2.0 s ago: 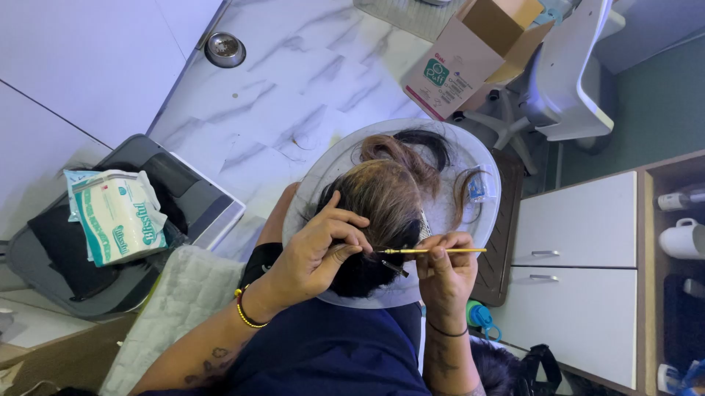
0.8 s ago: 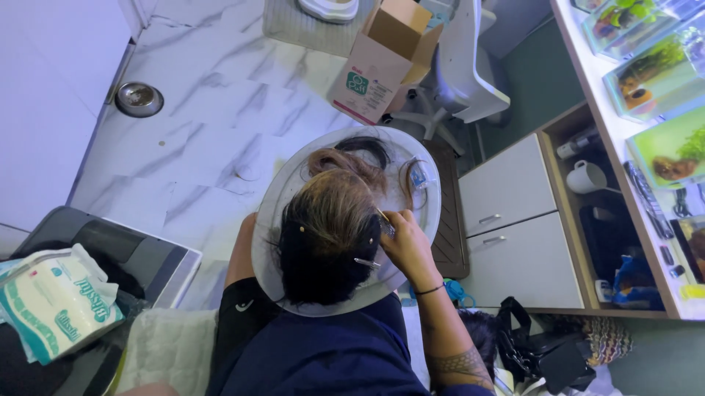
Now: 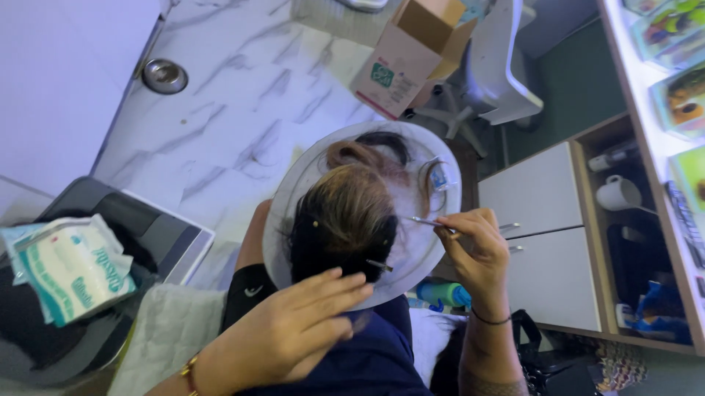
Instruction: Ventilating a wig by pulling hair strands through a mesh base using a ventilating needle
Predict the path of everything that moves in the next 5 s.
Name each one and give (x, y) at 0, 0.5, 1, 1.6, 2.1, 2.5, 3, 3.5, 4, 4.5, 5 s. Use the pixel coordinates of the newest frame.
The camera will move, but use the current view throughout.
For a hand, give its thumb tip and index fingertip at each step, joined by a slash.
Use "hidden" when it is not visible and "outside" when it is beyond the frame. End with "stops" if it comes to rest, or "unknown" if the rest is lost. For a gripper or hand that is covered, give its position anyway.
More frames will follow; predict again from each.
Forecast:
gold ventilating needle: (449, 231) (408, 263) (454, 267) (400, 236) (468, 243) (412, 253) (417, 208) (410, 236) (398, 283) (417, 226) (421, 236)
silver metal comb: (432, 223) (367, 249) (409, 231) (367, 204) (440, 197) (398, 206) (395, 193) (410, 211) stops
small lock of loose hair: hidden hidden hidden hidden hidden hidden (324, 291) (367, 279) (350, 290) (372, 239) (364, 230)
left hand: (340, 335)/(346, 338) (342, 305)/(342, 303) (341, 305)/(342, 302) (343, 307)/(340, 305) (342, 303)/(340, 303) (342, 302)/(340, 302) (346, 292)/(340, 291) (367, 282)/(364, 284) (343, 296)/(342, 281) (366, 259)/(369, 231) (363, 227)/(362, 236)
right hand: (437, 228)/(438, 221) (400, 246)/(386, 245) (446, 242)/(434, 235) (396, 208)/(387, 202) (454, 203)/(457, 209) (416, 228)/(410, 222) (408, 206)/(407, 195) (381, 282)/(375, 273) (367, 290)/(366, 296) (391, 231)/(395, 239) (404, 242)/(405, 238)

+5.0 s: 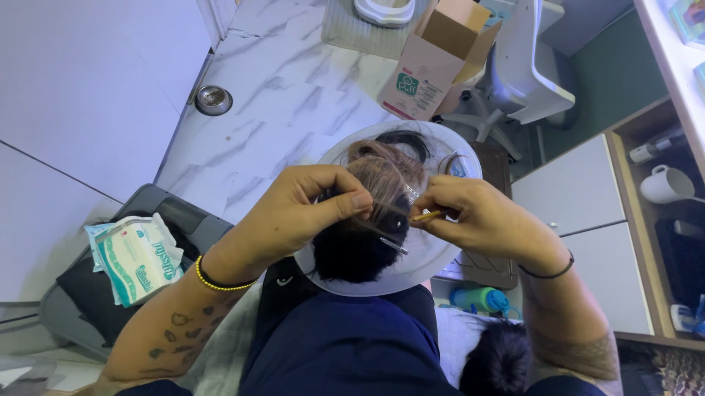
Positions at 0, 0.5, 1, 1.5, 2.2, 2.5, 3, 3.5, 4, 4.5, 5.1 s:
gold ventilating needle: (432, 215) (419, 215) (437, 207) (454, 200) (410, 244) (419, 215) (483, 214) (439, 232) (433, 233) (432, 237) (421, 225)
small lock of loose hair: (377, 207) (383, 206) (387, 182) (407, 185) (367, 229) (373, 223) (366, 265) (381, 264) stops
left hand: (372, 200)/(372, 209) (387, 207)/(384, 218) (382, 188)/(375, 202) (319, 200)/(317, 170) (357, 238)/(361, 240) (366, 227)/(367, 220) (358, 268)/(359, 264) (383, 264)/(384, 263) (381, 261)/(380, 264) stops
right hand: (416, 221)/(417, 217) (413, 213)/(392, 181) (399, 179)/(396, 145) (417, 189)/(412, 164) (373, 228)/(373, 191) (383, 219)/(382, 190) (485, 213)/(467, 216) (436, 233)/(434, 232) (425, 235)/(433, 232) (422, 238)/(431, 236) (419, 228)/(422, 223)

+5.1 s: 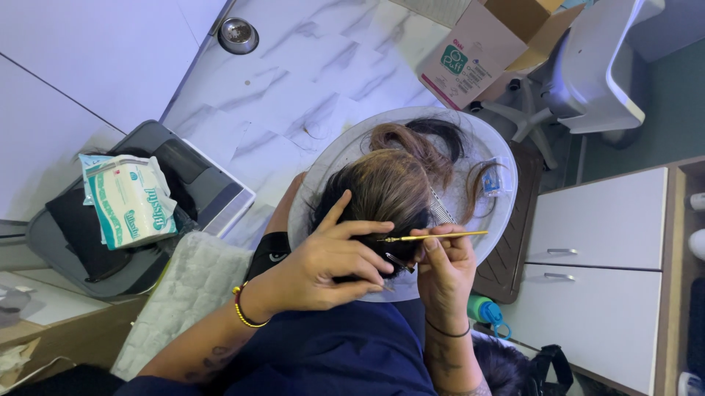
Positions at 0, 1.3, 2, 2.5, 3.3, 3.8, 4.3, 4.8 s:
gold ventilating needle: (435, 236) (438, 239) (480, 200) (447, 245) (442, 243) (432, 235) (433, 235) (436, 243)
small lock of loose hair: (383, 286) (361, 242) (360, 246) (368, 280) (370, 280) (359, 244) stops
left hand: (379, 281)/(377, 284) (364, 242)/(363, 245) (364, 249)/(362, 247) (373, 279)/(370, 280) (374, 279)/(368, 280) (373, 247)/(367, 243) (361, 245)/(359, 249) (362, 240)/(362, 244)
right hand: (431, 240)/(437, 234) (434, 241)/(445, 235) (477, 198)/(479, 199) (443, 249)/(456, 243) (437, 246)/(449, 244) (430, 236)/(441, 230) (430, 237)/(441, 231) (434, 245)/(447, 241)

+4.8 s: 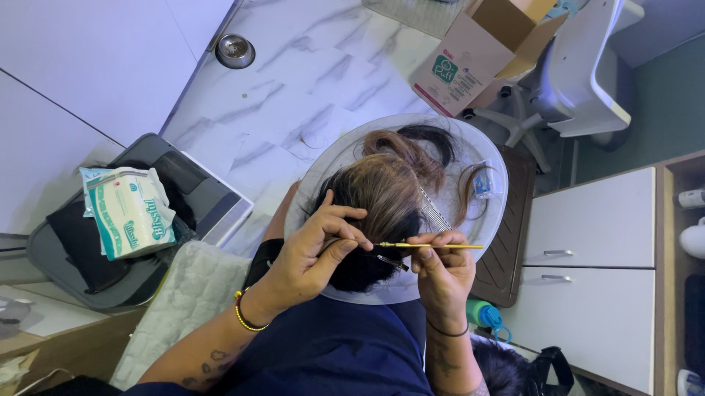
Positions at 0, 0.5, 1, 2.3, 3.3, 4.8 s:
gold ventilating needle: (430, 245) (469, 207) (458, 227) (431, 236) (425, 234) (501, 205)
small lock of loose hair: (349, 242) (352, 246) (358, 259) (370, 282) (348, 246) (359, 269)
left hand: (354, 240)/(354, 245) (358, 245)/(355, 248) (368, 261)/(365, 262) (373, 281)/(377, 280) (353, 248)/(352, 250) (361, 270)/(357, 270)
right hand: (427, 246)/(440, 242) (465, 205)/(471, 207) (441, 220)/(446, 226) (433, 239)/(443, 234) (424, 235)/(434, 228) (503, 204)/(505, 206)

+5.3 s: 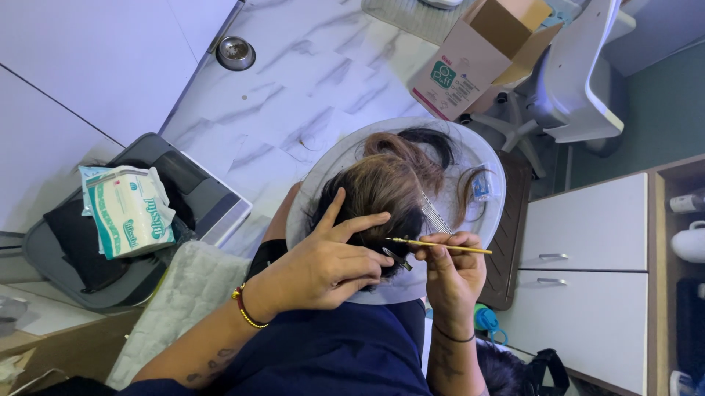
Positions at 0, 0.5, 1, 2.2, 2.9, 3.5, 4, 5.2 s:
gold ventilating needle: (441, 245) (439, 249) (431, 237) (434, 236) (457, 224) (443, 247) (439, 248) (433, 235)
small lock of loose hair: (372, 280) (372, 280) (363, 264) (358, 241) (357, 249) (368, 276) (369, 277) (360, 240)
left hand: (378, 278)/(383, 276) (378, 279)/(383, 275) (372, 264)/(368, 263) (363, 242)/(362, 244) (367, 250)/(363, 252) (375, 275)/(380, 274) (374, 277)/(376, 276) (364, 239)/(364, 243)
right hand: (438, 248)/(451, 245) (435, 250)/(449, 251) (430, 239)/(440, 235) (432, 237)/(446, 231) (460, 223)/(468, 223) (448, 246)/(456, 244) (434, 251)/(448, 248) (431, 236)/(444, 229)

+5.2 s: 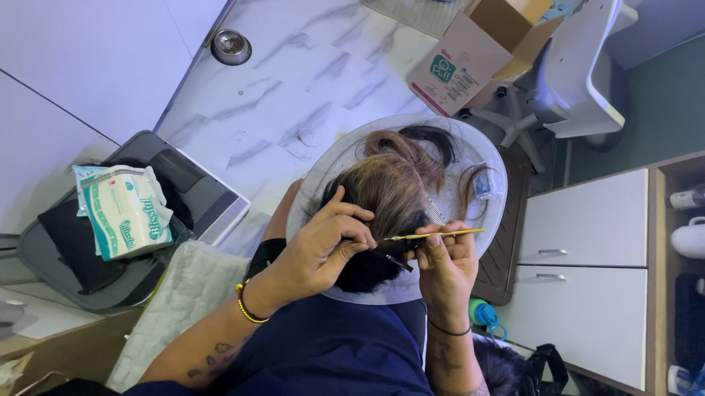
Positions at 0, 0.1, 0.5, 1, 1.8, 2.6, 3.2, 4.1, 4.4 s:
gold ventilating needle: (434, 234) (436, 239) (443, 241) (489, 210) (440, 250) (427, 240) (432, 250) (508, 221) (486, 240)
small lock of loose hair: (361, 242) (362, 245) (361, 243) (365, 281) (366, 278) (355, 250) (358, 244) (322, 211) (332, 263)
left hand: (366, 241)/(366, 245) (369, 242)/(368, 246) (370, 245)/(366, 246) (375, 280)/(368, 280) (374, 278)/(369, 280) (366, 249)/(362, 246) (368, 243)/(366, 248) (311, 217)/(307, 220) (341, 262)/(337, 263)
right hand: (433, 235)/(445, 228) (435, 238)/(447, 232) (445, 238)/(455, 237) (493, 208)/(491, 212) (437, 248)/(451, 245) (426, 240)/(440, 233) (431, 249)/(445, 245) (512, 219)/(513, 222) (487, 237)/(489, 236)

